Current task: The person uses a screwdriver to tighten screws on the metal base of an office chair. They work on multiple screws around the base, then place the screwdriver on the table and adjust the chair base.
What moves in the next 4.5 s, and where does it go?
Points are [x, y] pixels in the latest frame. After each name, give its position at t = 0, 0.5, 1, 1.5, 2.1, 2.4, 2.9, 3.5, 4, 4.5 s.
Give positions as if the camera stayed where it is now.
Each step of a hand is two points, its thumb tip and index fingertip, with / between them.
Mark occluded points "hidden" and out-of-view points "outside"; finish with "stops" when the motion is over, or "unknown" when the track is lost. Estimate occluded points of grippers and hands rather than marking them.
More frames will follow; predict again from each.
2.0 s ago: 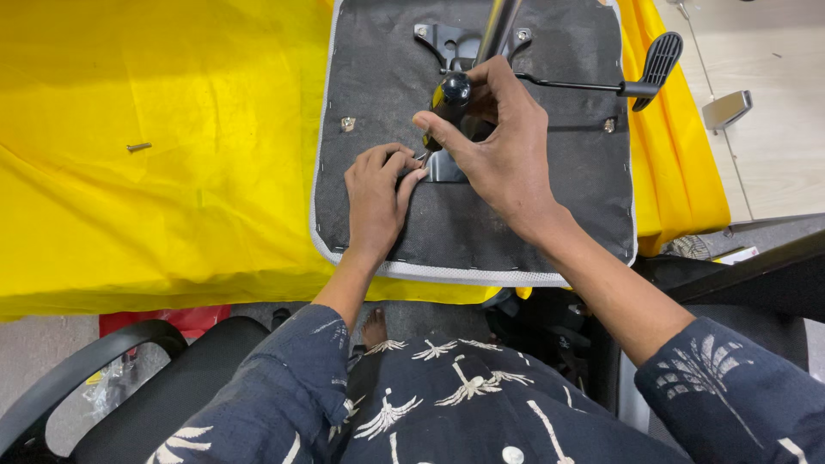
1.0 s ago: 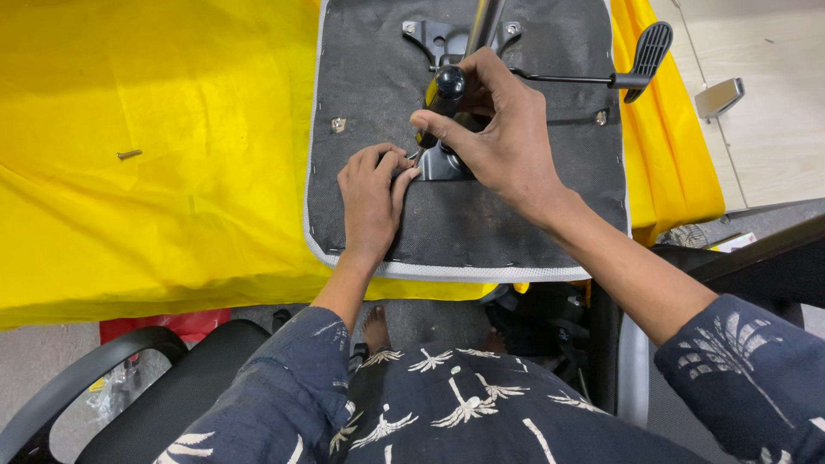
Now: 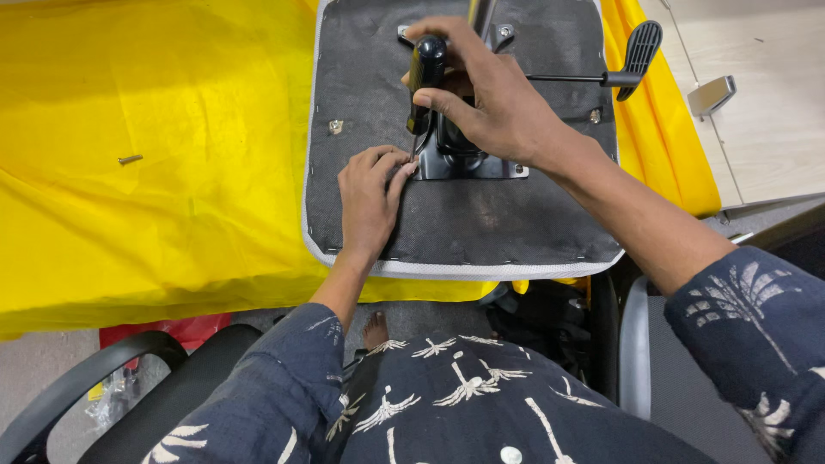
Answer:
black and yellow screwdriver: [423, 88] [427, 87] [415, 89] [408, 87] [409, 85] [402, 94] [400, 85] [394, 89] [388, 96] [402, 101]
right hand: [421, 101]/[414, 38] [403, 62]/[433, 34] [409, 60]/[419, 24] [388, 64]/[405, 35] [411, 55]/[403, 33] [373, 69]/[390, 55] [399, 60]/[391, 38] [401, 51]/[382, 47] [375, 77]/[366, 44] [365, 76]/[383, 57]

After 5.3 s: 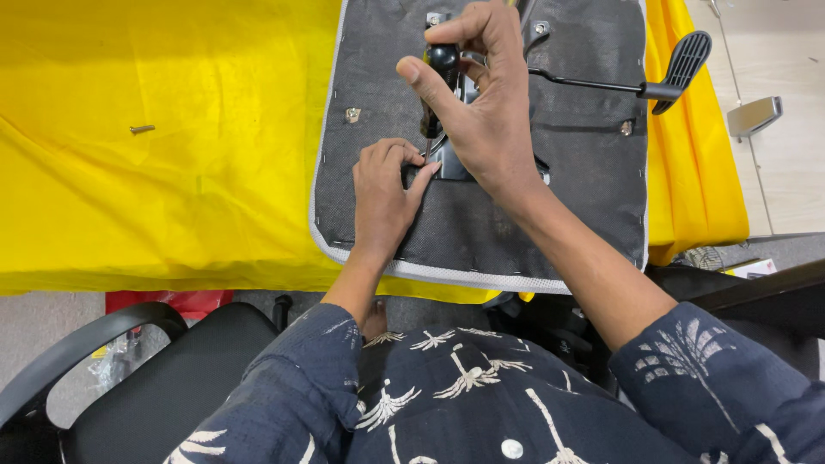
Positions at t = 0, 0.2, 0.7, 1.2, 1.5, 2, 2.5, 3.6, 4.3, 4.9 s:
black and yellow screwdriver: [437, 95] [425, 97] [404, 129] [430, 105] [464, 112] [451, 117] [446, 120] [446, 103] [449, 89] [444, 78]
right hand: [407, 69]/[438, 48] [396, 72]/[415, 58] [363, 142]/[375, 112] [423, 89]/[432, 64] [447, 85]/[485, 77] [473, 95]/[477, 86] [483, 88]/[497, 112] [429, 84]/[452, 64] [443, 70]/[456, 39] [429, 71]/[426, 38]

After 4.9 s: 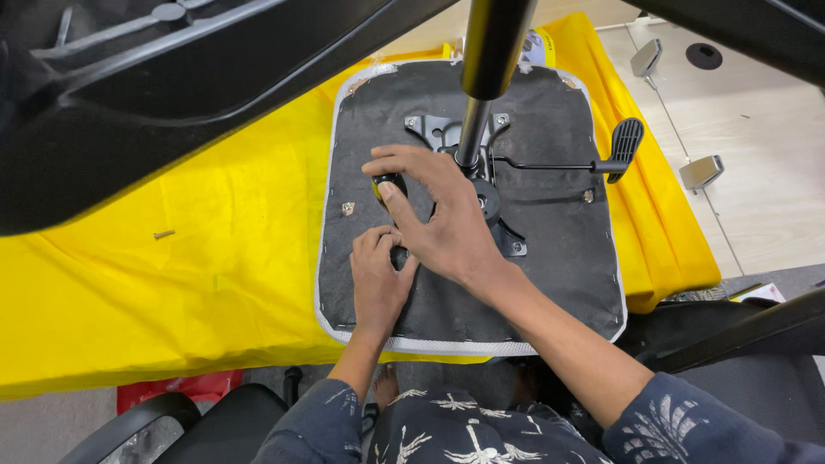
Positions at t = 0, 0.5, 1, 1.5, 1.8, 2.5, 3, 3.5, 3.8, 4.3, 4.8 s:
black and yellow screwdriver: [391, 200] [389, 198] [408, 196] [416, 204] [404, 200] [405, 202] [428, 193] [418, 198] [417, 204] [412, 199] [407, 202]
right hand: [378, 197]/[373, 173] [378, 193]/[370, 167] [405, 183]/[400, 154] [401, 190]/[409, 169] [401, 192]/[392, 164] [395, 189]/[389, 165] [430, 185]/[425, 152] [413, 187]/[415, 165] [397, 197]/[409, 172] [405, 193]/[411, 165] [397, 200]/[403, 163]

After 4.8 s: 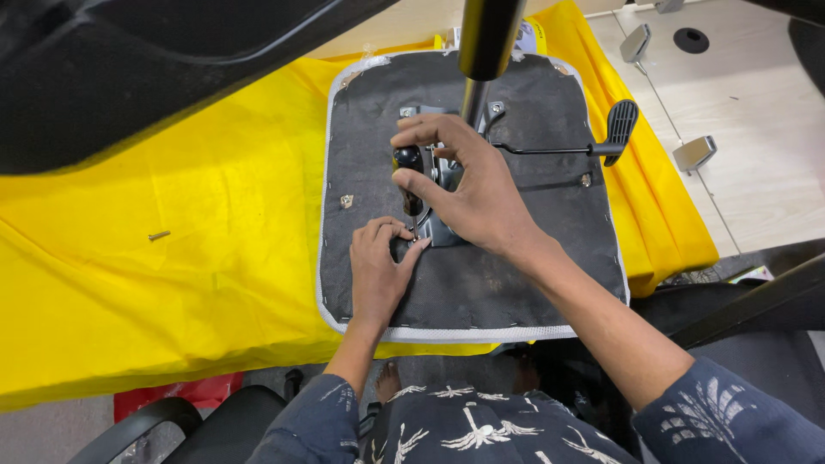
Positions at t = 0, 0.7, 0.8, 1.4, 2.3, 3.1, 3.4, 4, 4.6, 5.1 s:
black and yellow screwdriver: [410, 182] [434, 179] [433, 176] [430, 183] [417, 187] [415, 175] [423, 184] [430, 187] [426, 187] [423, 190]
left hand: [426, 246]/[406, 238] [431, 255]/[397, 225] stops
right hand: [400, 180]/[405, 143] [416, 174]/[432, 142] [428, 171]/[438, 138] [427, 182]/[428, 146] [414, 174]/[402, 155] [413, 151]/[407, 137] [396, 172]/[411, 145] [420, 170]/[441, 142] [425, 182]/[431, 149] [416, 182]/[419, 154]

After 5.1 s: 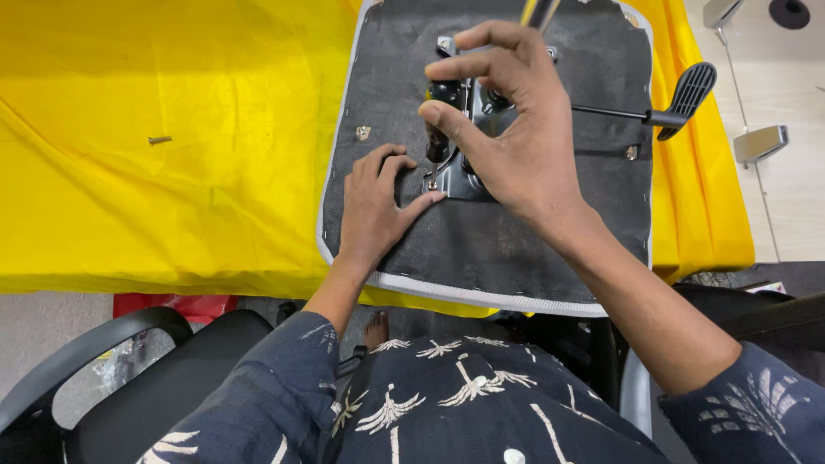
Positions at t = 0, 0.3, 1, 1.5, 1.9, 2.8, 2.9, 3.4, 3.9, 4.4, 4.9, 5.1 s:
black and yellow screwdriver: [441, 122] [449, 115] [453, 121] [439, 110] [443, 118] [461, 119] [463, 119] [465, 118] [457, 118] [447, 116] [451, 111] [446, 109]
left hand: [440, 200]/[409, 166] [439, 200]/[410, 166] [441, 198]/[410, 165] [435, 197]/[423, 171] [431, 194]/[428, 170] [430, 194]/[423, 167] [431, 193]/[423, 167] [437, 200]/[423, 171] [436, 200]/[426, 179] stops
right hand: [435, 111]/[445, 77] [454, 98]/[449, 67] [438, 95]/[455, 66] [434, 97]/[435, 58] [427, 106]/[439, 64] [449, 111]/[476, 65] [465, 112]/[474, 66] [462, 111]/[484, 72] [450, 109]/[467, 72] [442, 106]/[455, 68] [442, 103]/[457, 72] [446, 95]/[446, 57]

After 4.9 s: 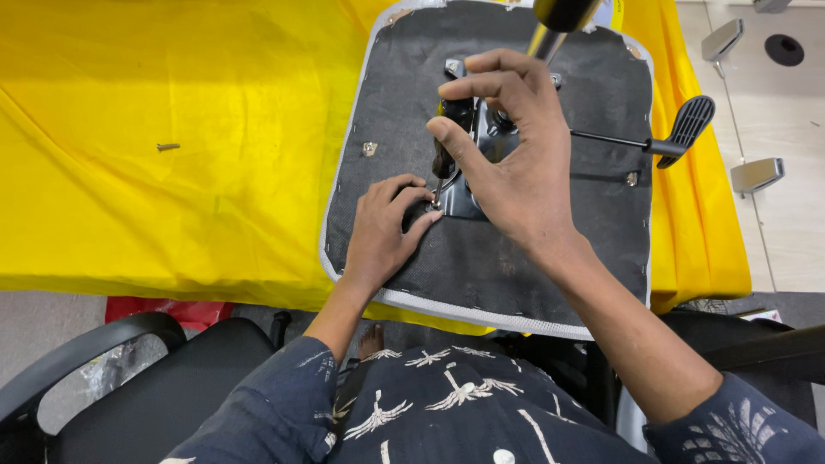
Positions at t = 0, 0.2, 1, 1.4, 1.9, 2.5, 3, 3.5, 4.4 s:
black and yellow screwdriver: [450, 138] [446, 136] [456, 147] [452, 142] [453, 139] [466, 144] [461, 137] [464, 142] [473, 143]
right hand: [441, 130]/[456, 102] [446, 123]/[446, 87] [432, 126]/[452, 100] [436, 124]/[453, 101] [433, 123]/[445, 97] [454, 129]/[472, 93] [453, 125]/[468, 86] [468, 138]/[471, 102] [472, 138]/[496, 92]

